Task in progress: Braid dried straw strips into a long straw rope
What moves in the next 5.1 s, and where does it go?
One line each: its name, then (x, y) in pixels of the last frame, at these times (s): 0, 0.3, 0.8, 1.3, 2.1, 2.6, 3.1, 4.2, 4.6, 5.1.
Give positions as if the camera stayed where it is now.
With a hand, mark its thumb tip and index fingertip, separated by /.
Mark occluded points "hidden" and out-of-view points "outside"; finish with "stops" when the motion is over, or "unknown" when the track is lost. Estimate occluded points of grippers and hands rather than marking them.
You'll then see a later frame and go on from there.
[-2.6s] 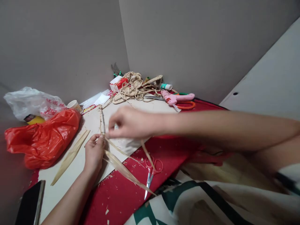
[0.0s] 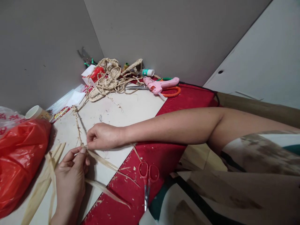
braided straw rope with loose ends: (79, 133) (80, 132) (76, 135) (72, 139) (77, 135) (80, 133) (78, 132) (82, 135) (80, 134) (71, 138)
left hand: (86, 149)/(84, 149) (89, 149)/(87, 148) (86, 151)/(85, 151) (82, 152)/(81, 149) (84, 150)/(82, 148) (83, 155)/(84, 160) (82, 161)/(80, 159) (92, 152)/(91, 158) (89, 152)/(87, 163) (86, 155)/(85, 164)
right hand: (90, 146)/(92, 147) (90, 150)/(95, 149) (87, 156)/(90, 156) (71, 158)/(86, 156) (78, 155)/(93, 153) (84, 151)/(90, 157) (85, 154)/(87, 158) (96, 150)/(100, 153) (93, 164)/(97, 163) (80, 159)/(96, 159)

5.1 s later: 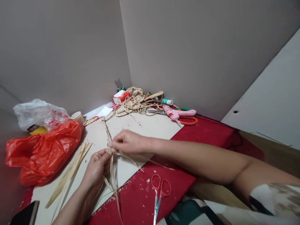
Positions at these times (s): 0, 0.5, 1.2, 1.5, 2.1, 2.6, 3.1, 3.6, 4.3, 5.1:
braided straw rope with loose ends: (107, 135) (108, 139) (108, 140) (108, 138) (109, 138) (110, 139) (110, 138) (110, 138) (113, 138) (113, 137)
left hand: (114, 150)/(110, 158) (116, 153)/(116, 159) (120, 164)/(119, 171) (110, 149)/(109, 151) (116, 153)/(116, 161) (116, 151)/(110, 162) (116, 152)/(113, 159) (117, 154)/(115, 161) (117, 158)/(115, 165) (120, 153)/(119, 160)
right hand: (112, 151)/(120, 156) (113, 153)/(120, 157) (113, 156)/(117, 159) (113, 153)/(114, 158) (117, 155)/(120, 158) (119, 170)/(123, 173) (110, 146)/(119, 151) (114, 153)/(121, 155) (117, 155)/(118, 158) (123, 154)/(124, 159)

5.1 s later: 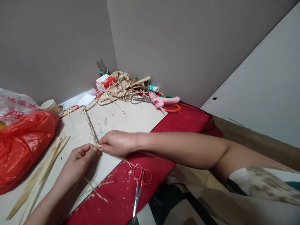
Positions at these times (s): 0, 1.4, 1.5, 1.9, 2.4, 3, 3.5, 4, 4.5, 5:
braided straw rope with loose ends: (91, 129) (93, 130) (93, 130) (93, 130) (92, 128) (91, 131) (89, 142) (92, 146) (85, 136) (86, 133)
narrow dried straw strip: (42, 176) (42, 176) (42, 176) (42, 176) (42, 176) (42, 176) (45, 183) (65, 152) (125, 171) (112, 180)
left hand: (100, 147)/(99, 155) (103, 151)/(102, 151) (103, 151)/(102, 151) (106, 164)/(104, 162) (98, 148)/(99, 150) (102, 150)/(103, 153) (101, 152)/(105, 153) (99, 153)/(99, 161) (97, 150)/(97, 155) (94, 148)/(95, 150)
right hand: (102, 148)/(105, 152) (94, 151)/(108, 154) (96, 149)/(108, 152) (97, 150)/(104, 153) (98, 153)/(99, 157) (107, 154)/(112, 159) (53, 149)/(62, 151) (52, 131)/(55, 130) (110, 164)/(111, 163) (101, 168)/(102, 168)

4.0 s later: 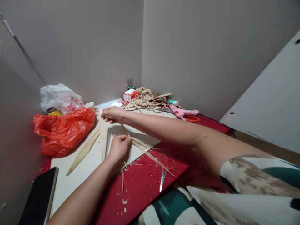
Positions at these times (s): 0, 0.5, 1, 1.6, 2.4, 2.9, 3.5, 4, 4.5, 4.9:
braided straw rope with loose ends: (127, 133) (125, 124) (126, 121) (127, 122) (125, 121) (127, 120) (127, 131) (126, 122) (128, 121) (129, 121)
narrow dried straw strip: (103, 136) (153, 160) (141, 166) (134, 172) (178, 121) (133, 146) (85, 136) (97, 148) stops
left hand: (132, 139)/(131, 145) (133, 135)/(131, 140) (131, 133)/(129, 136) (132, 133)/(130, 136) (130, 133)/(127, 136) (133, 132)/(129, 136) (132, 133)/(130, 138) (132, 133)/(129, 137) (133, 133)/(130, 137) (134, 134)/(132, 137)
right hand: (102, 117)/(104, 117) (143, 145)/(144, 145) (135, 148)/(137, 148) (132, 148)/(135, 149) (244, 65)/(239, 72) (145, 146)/(150, 147) (97, 114)/(107, 118) (136, 126)/(136, 126) (135, 136)/(137, 135) (136, 134)/(136, 133)

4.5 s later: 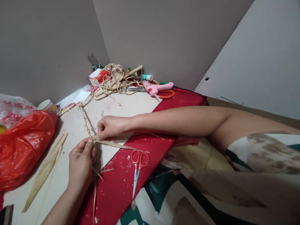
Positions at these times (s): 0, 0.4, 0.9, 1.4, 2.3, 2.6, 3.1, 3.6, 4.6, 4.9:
left hand: (95, 139)/(94, 142) (97, 139)/(98, 141) (98, 139)/(98, 140) (99, 140)/(99, 140) (95, 140)/(91, 138) (94, 140)/(91, 138) (99, 142)/(97, 139) (95, 140)/(93, 136) (102, 138)/(99, 145) (103, 139)/(101, 145)
right hand: (100, 140)/(102, 139) (102, 136)/(100, 136) (100, 139)/(106, 139) (99, 144)/(104, 149) (87, 141)/(96, 145) (89, 139)/(99, 142) (94, 138)/(99, 143) (96, 142)/(100, 142) (104, 139)/(107, 144) (103, 139)/(107, 145)

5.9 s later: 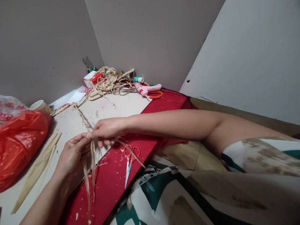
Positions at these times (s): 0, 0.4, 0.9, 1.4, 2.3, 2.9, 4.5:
narrow dried straw strip: (48, 167) (48, 167) (48, 167) (48, 167) (48, 167) (48, 167) (39, 155)
left hand: (94, 137)/(92, 140) (96, 139)/(95, 142) (102, 143)/(101, 139) (96, 137)/(96, 142) (96, 138)/(93, 146) (97, 138)/(94, 145) (52, 148)/(49, 149)
right hand: (87, 135)/(97, 141) (91, 140)/(99, 140) (93, 142)/(99, 142) (94, 142)/(95, 145) (100, 144)/(105, 150) (90, 133)/(100, 138) (95, 138)/(103, 135)

